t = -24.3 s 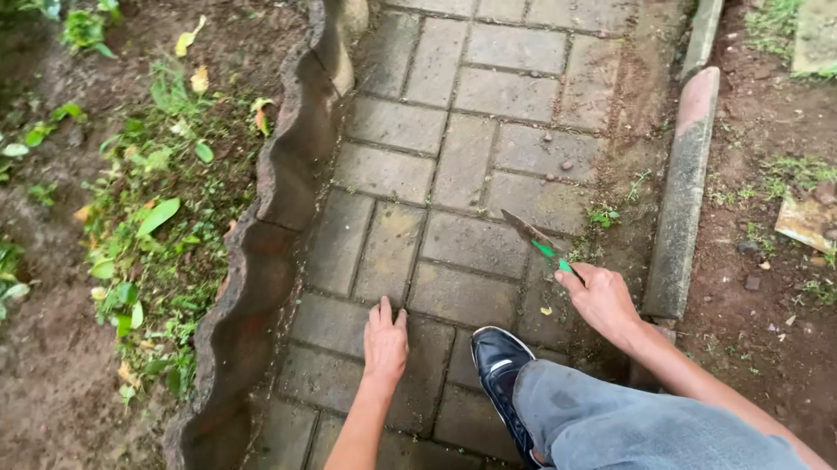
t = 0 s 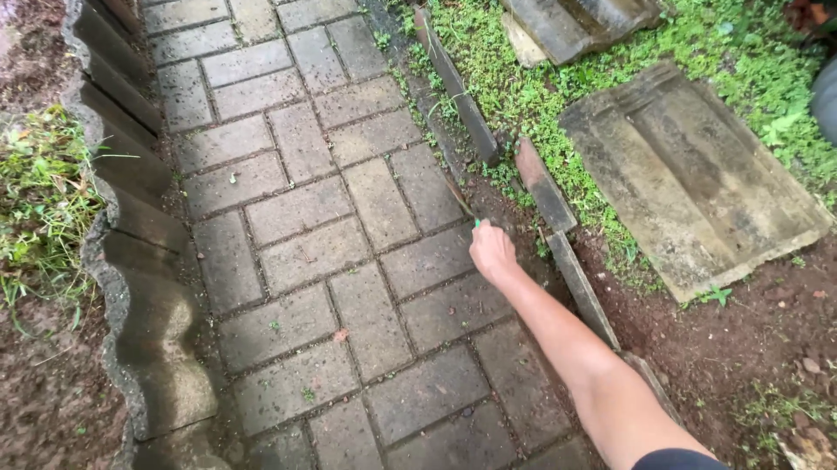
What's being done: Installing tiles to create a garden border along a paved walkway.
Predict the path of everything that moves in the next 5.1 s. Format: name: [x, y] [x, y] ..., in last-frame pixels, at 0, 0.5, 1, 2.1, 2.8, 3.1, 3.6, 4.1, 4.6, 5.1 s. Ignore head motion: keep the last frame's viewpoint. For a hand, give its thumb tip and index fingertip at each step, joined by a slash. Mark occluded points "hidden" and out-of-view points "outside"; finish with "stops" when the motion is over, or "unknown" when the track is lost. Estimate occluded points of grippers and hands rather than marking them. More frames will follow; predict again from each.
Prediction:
green-handled trowel: [463, 204] [531, 243] [439, 368] [352, 454] [385, 364] [336, 399] [368, 393] [255, 446] [270, 368] [223, 346]
right hand: [479, 231]/[482, 237] [523, 271]/[527, 279] [469, 395]/[472, 391] outside/[398, 448] [419, 404]/[419, 394] [379, 416]/[387, 409] [388, 422]/[398, 421] [310, 449]/[312, 434] [319, 380]/[321, 366] [275, 359]/[277, 347]

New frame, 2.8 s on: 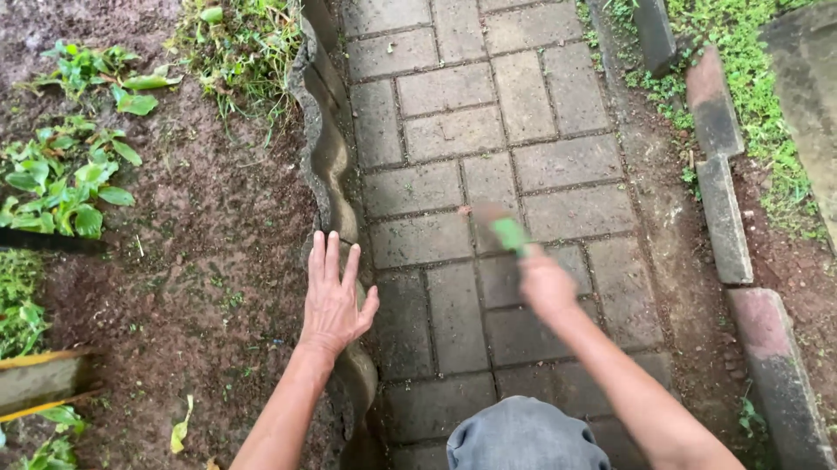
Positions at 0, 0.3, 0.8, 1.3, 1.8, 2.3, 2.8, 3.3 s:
green-handled trowel: [505, 230] [464, 241] [485, 249] [393, 260] [407, 208] [375, 180] [465, 219] [579, 224]
left hand: [371, 290]/[351, 246] [364, 294]/[346, 251] [363, 295]/[344, 250] [356, 289]/[343, 249] [355, 280]/[342, 239] stops
right hand: [529, 269]/[528, 263] [500, 261]/[504, 261] [499, 274]/[505, 279] [435, 273]/[436, 265] [446, 228]/[448, 219] [413, 201]/[414, 193] [508, 251]/[510, 232] [609, 259]/[612, 250]

